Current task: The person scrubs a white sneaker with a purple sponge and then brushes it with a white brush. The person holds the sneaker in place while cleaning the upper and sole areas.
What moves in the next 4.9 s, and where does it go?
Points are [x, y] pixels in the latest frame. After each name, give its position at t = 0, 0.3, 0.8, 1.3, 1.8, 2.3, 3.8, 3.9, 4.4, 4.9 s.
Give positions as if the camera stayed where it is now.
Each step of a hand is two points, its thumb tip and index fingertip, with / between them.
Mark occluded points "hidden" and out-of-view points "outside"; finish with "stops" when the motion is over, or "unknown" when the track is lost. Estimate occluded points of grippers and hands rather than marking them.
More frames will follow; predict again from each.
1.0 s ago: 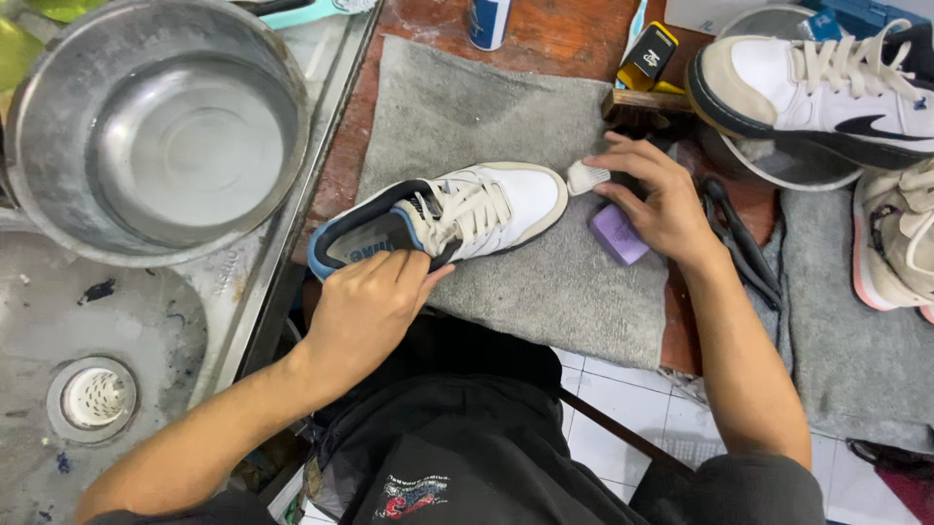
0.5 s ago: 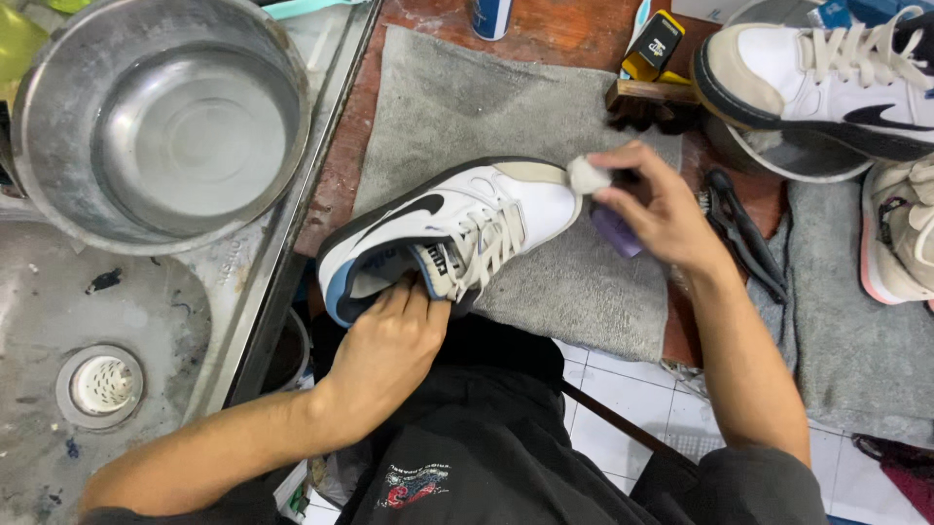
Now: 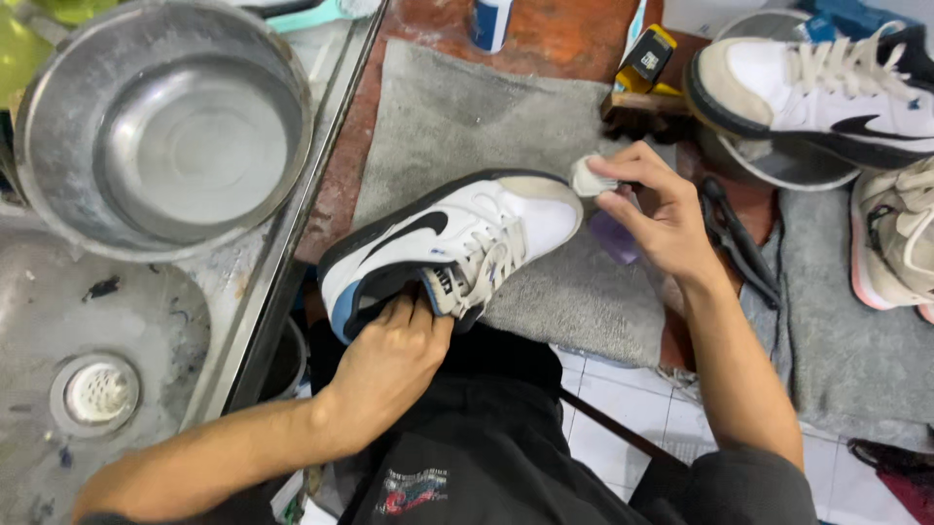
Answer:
small white brush: [593, 176] [579, 172] [556, 165] [527, 168] [511, 181] [554, 154] [589, 159] [575, 155] [557, 155] [539, 182]
left hand: [419, 336]/[433, 337] [420, 338]/[430, 336] [426, 327]/[430, 321] [430, 332]/[433, 331] [433, 334]/[434, 330] [429, 329]/[432, 324] [420, 314]/[431, 304] [420, 317]/[432, 306] [426, 318]/[431, 314] [427, 321]/[431, 316]
right hand: [596, 200]/[588, 168] [581, 192]/[573, 165] [545, 179]/[542, 158] [517, 175]/[517, 158] [499, 189]/[498, 168] [547, 169]/[546, 148] [575, 174]/[569, 149] [569, 168]/[563, 141] [552, 164]/[543, 143] [546, 177]/[533, 160]

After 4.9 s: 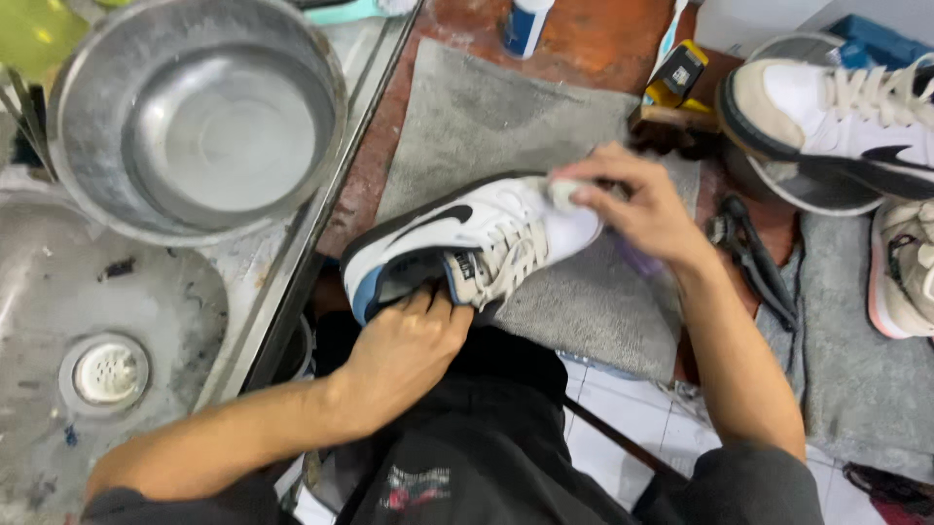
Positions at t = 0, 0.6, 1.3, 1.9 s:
small white brush: [569, 193] [548, 177] [588, 155] [604, 163]
right hand: [577, 189]/[565, 170] [550, 185]/[540, 163] [569, 172]/[567, 148] [597, 175]/[590, 156]

